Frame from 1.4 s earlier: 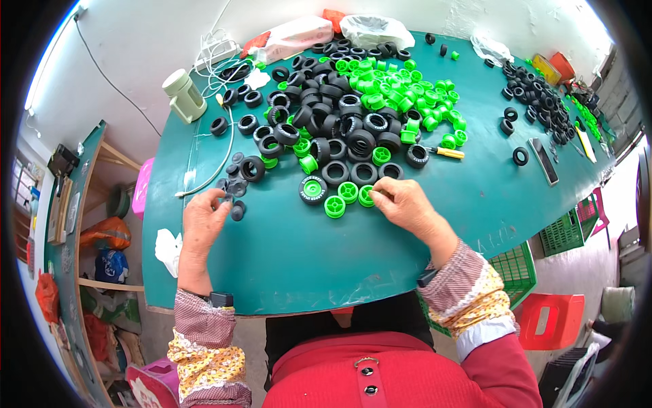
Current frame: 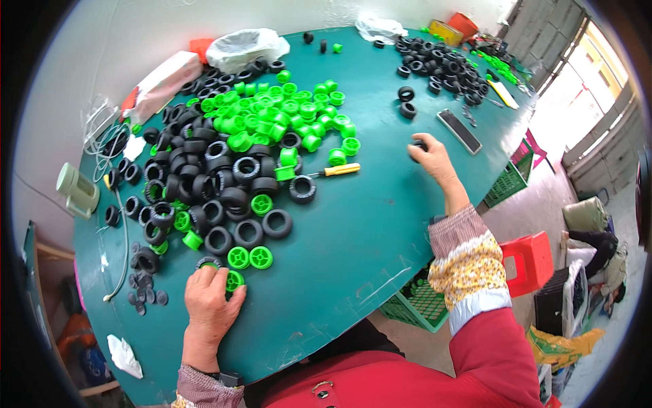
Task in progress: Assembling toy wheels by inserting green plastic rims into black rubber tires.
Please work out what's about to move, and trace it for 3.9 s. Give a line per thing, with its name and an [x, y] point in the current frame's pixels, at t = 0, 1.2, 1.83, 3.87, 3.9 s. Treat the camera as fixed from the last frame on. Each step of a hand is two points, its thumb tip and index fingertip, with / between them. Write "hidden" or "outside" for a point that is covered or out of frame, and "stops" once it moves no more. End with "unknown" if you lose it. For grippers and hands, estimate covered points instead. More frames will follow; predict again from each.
black toy wheel with green hub: [209, 265] [209, 265] [217, 261] [194, 269] [197, 272]
black rubber tire: [419, 149] [319, 228] stops
green plastic rim: [233, 280] [190, 270] [247, 289] [241, 293] [241, 293]
left hand: [240, 289]/[227, 274] [178, 271]/[191, 253] [224, 280]/[204, 250] [211, 277]/[212, 266] [210, 279]/[211, 267]
right hand: [412, 145]/[416, 137] [212, 286]/[194, 254] [254, 300]/[245, 279] [196, 249]/[189, 259] [194, 251]/[187, 260]

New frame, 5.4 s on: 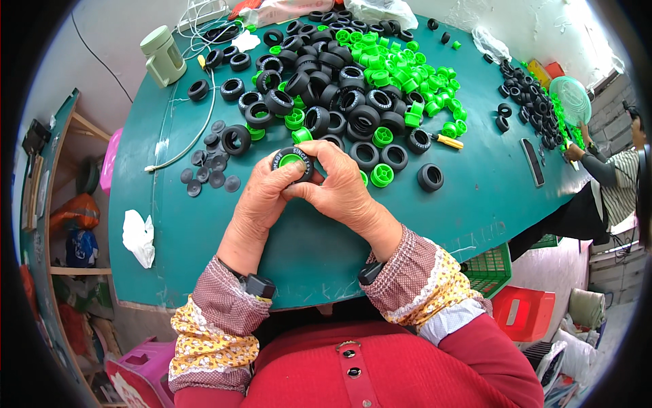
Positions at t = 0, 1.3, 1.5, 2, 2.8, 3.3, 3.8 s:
black toy wheel with green hub: [291, 164] [299, 156] [302, 156] [290, 152] [292, 166] [284, 157] [290, 159]
left hand: [296, 157]/[309, 152] [288, 148]/[300, 148] [289, 145]/[304, 146] [278, 155]/[291, 131] [305, 167]/[302, 153] [285, 156]/[291, 148] [298, 160]/[298, 137]
right hand: [290, 192]/[301, 150] [306, 157]/[301, 146] [310, 156]/[303, 144] [296, 176]/[307, 140] [305, 158]/[296, 147] [444, 140]/[440, 131] [453, 143]/[453, 142]

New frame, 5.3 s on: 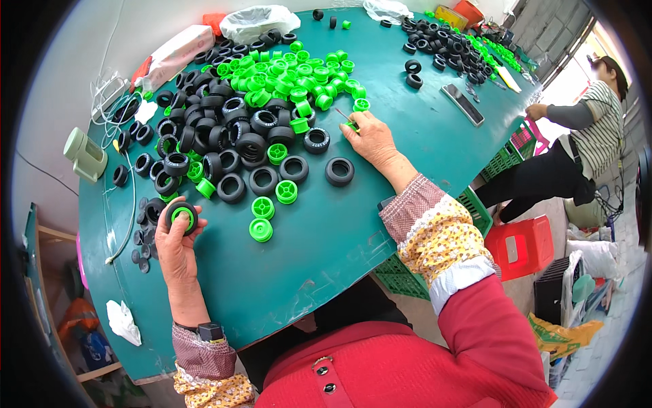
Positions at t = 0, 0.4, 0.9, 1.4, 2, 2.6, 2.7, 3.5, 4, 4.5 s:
black toy wheel with green hub: [181, 217] [181, 215] [190, 211] [194, 212] [195, 215] [196, 217] [203, 218] [198, 218] [198, 214] [203, 215]
yellow-handled screwdriver: [350, 122] [351, 117] [241, 221] [205, 222] [206, 221] [205, 226] [207, 227] [229, 234] [211, 222] [208, 229]
green plastic rim: [351, 128] [348, 137] stops
left hand: [182, 214]/[181, 198] [183, 212]/[183, 195] [196, 210]/[192, 191] [208, 213]/[196, 194] [207, 214]/[196, 202] [198, 221]/[190, 198] [201, 221]/[193, 202] [210, 219]/[197, 199] [208, 214]/[195, 195] [217, 223]/[211, 203]
right hand: [339, 129]/[351, 119] [343, 117]/[359, 124] [222, 189]/[223, 195] [214, 218]/[208, 198] [230, 219]/[210, 207] [223, 225]/[208, 211] [236, 227]/[214, 212] [217, 220]/[201, 204] [219, 218]/[204, 199] [217, 224]/[203, 204]

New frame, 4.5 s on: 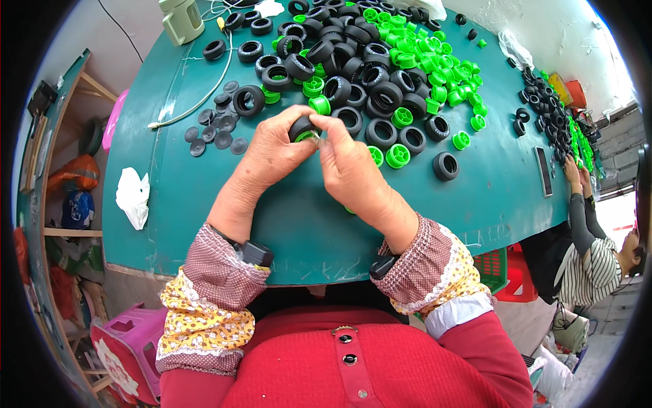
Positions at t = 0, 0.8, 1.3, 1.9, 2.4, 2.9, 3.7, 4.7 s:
black toy wheel with green hub: [304, 131] [307, 141] [306, 130] [309, 127] [310, 128] [272, 110] [291, 114] [307, 118]
yellow-handled screwdriver: [325, 146] [324, 152] [329, 140] [332, 139] [334, 142] [325, 147] [346, 171] hidden
left hand: [315, 147]/[319, 124] [314, 149]/[317, 132] [315, 139]/[319, 114] [320, 136]/[318, 109] [316, 133]/[316, 112] [279, 116]/[278, 102] [300, 115]/[301, 107] [317, 126]/[311, 94]
right hand: [321, 148]/[317, 120] [324, 156]/[320, 129] [325, 136]/[322, 113] [330, 135]/[327, 115] [332, 142]/[327, 116] [328, 152]/[318, 122] [329, 135]/[333, 121] [336, 101]/[313, 113]

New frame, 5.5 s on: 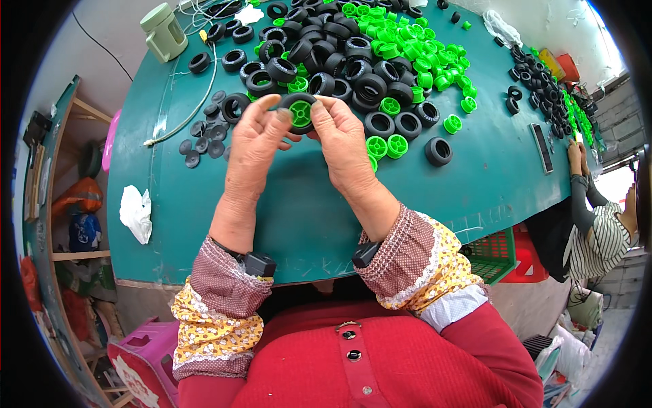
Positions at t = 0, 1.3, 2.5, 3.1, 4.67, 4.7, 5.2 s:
black toy wheel with green hub: [298, 113] [286, 129] [287, 123] [287, 123] [285, 136] [284, 136] [301, 106]
left hand: [288, 114]/[286, 101] [290, 124]/[300, 119] [299, 124]/[295, 103] [297, 126]/[296, 101] [275, 107]/[291, 115] [273, 107]/[289, 114] [271, 104]/[283, 98]
right hand: [308, 107]/[304, 106] [285, 157]/[286, 102] [304, 111]/[296, 122] [313, 105]/[301, 128] [289, 141]/[304, 152] [289, 141]/[303, 153] [305, 104]/[298, 114]

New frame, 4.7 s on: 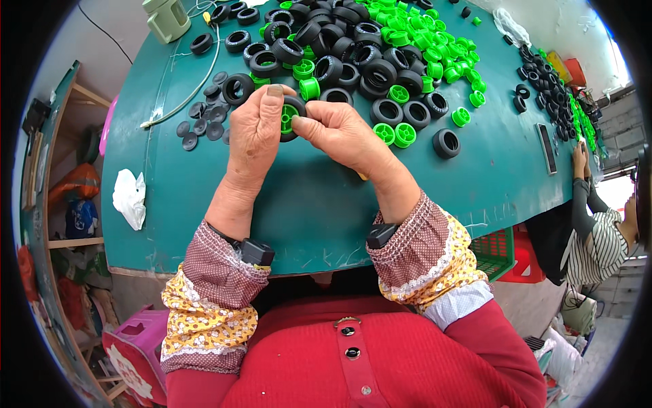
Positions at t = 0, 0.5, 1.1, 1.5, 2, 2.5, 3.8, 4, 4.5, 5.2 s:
black toy wheel with green hub: [289, 117] [309, 87] [295, 109] [295, 114] [292, 105] [301, 106] [301, 106] [309, 109] [293, 104] [273, 118]
left hand: [280, 86]/[295, 95] [278, 83]/[290, 78] [280, 91]/[292, 85] [278, 89]/[302, 95] [282, 87]/[288, 84] [321, 114]/[311, 88] [317, 106]/[310, 84] [324, 114]/[316, 87] [253, 82]/[299, 87] [253, 86]/[275, 95]
right hand: [293, 122]/[308, 136] [313, 85]/[305, 96] [304, 96]/[293, 108] [300, 101]/[297, 112] [311, 90]/[303, 109] [317, 85]/[307, 108] [324, 79]/[307, 110] [328, 79]/[310, 109] [286, 141]/[297, 88] [277, 151]/[284, 94]

